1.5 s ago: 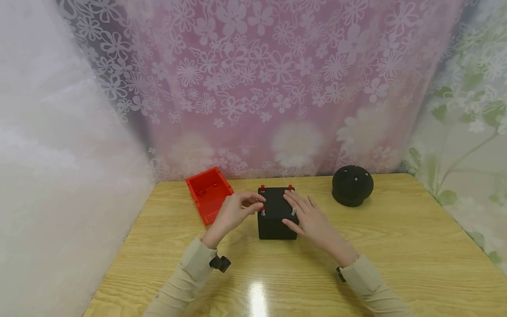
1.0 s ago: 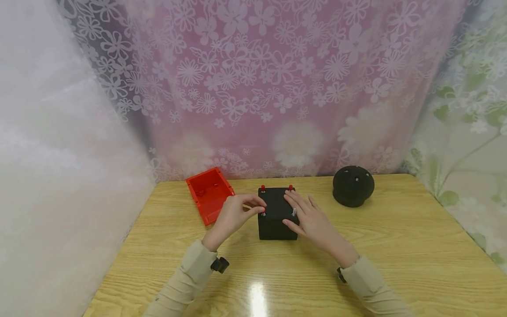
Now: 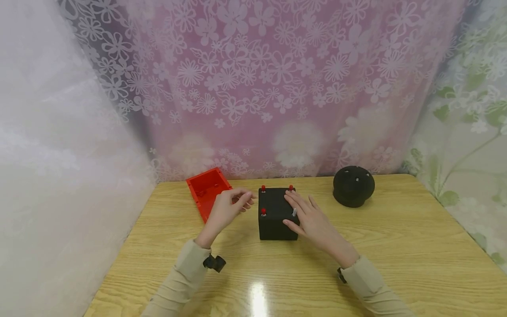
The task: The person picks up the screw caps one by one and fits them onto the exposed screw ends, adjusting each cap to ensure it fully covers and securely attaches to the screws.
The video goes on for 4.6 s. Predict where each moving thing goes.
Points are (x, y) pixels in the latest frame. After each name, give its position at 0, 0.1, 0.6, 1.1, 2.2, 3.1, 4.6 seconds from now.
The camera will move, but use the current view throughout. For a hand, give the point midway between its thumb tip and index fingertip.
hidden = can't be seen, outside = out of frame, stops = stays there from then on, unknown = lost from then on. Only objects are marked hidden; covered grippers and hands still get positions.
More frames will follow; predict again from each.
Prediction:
red screw cap: hidden hidden hidden hidden hidden (218, 191) (249, 195)
left hand: (259, 196) (257, 195) (233, 172) (219, 180) (215, 187) (226, 192) (254, 192)

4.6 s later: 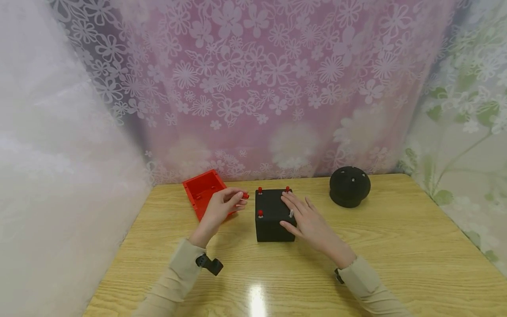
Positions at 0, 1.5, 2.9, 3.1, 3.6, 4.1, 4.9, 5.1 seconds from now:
red screw cap: (246, 195) (291, 208) stops
left hand: (251, 193) (299, 202) (298, 202) (288, 195) (267, 200) (267, 211) stops

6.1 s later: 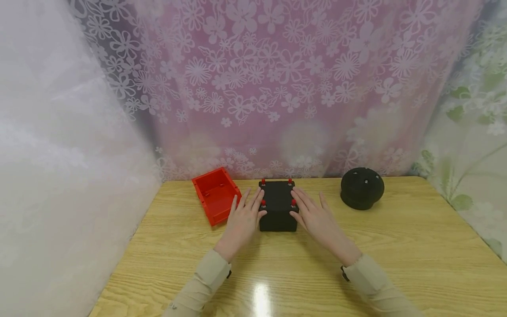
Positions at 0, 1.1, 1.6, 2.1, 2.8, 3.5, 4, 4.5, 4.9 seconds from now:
black cube block with screws: (278, 205) (275, 194) stops
red screw cap: (264, 203) (261, 189) stops
red screw cap: (293, 203) (289, 189) stops
left hand: (271, 201) (268, 189) (268, 185) (264, 186) (276, 190) (328, 174) (351, 177) (359, 178) (361, 181)
right hand: (296, 203) (293, 191) (292, 188) (295, 189) (310, 198) (366, 177) (377, 184) stops

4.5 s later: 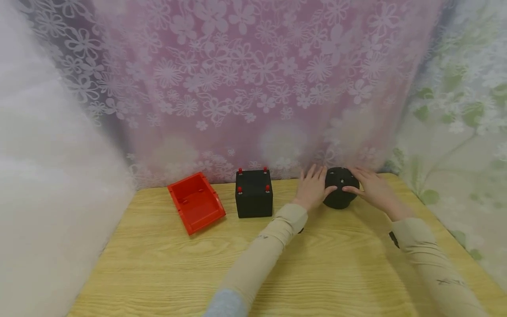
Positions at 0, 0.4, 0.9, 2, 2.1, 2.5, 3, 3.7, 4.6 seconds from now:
black dome with screws: (341, 188) (340, 188) (338, 192) (333, 199) (333, 200) (331, 205) (328, 209) (326, 213) (322, 216)
left hand: (336, 176) (337, 178) (335, 182) (329, 189) (329, 189) (327, 193) (325, 197) (324, 199) (321, 202)
right hand: (350, 179) (350, 180) (349, 183) (343, 190) (343, 190) (341, 194) (338, 199) (339, 201) (334, 207)

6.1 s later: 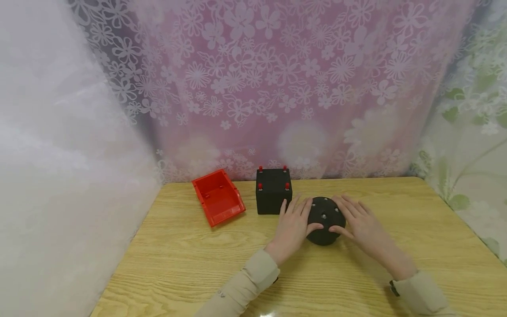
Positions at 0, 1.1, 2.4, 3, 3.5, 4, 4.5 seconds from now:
black dome with screws: (325, 220) (306, 223) (284, 224) stops
left hand: (321, 211) (303, 214) (282, 217) (278, 218) (278, 218) (263, 203) (229, 172)
right hand: (336, 213) (317, 215) (296, 216) stops

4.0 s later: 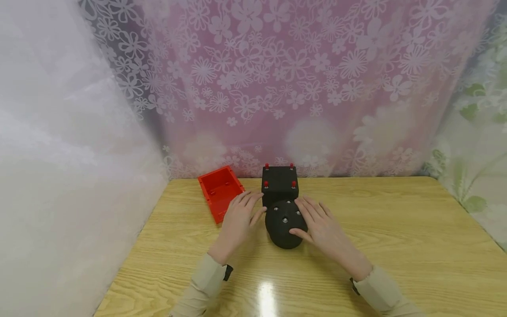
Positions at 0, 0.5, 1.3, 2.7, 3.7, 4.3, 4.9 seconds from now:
red screw cap: hidden hidden hidden hidden (240, 191) (258, 196) (275, 197)
left hand: (269, 201) (235, 169) (233, 183) (235, 190) (247, 191) (264, 193) (280, 194)

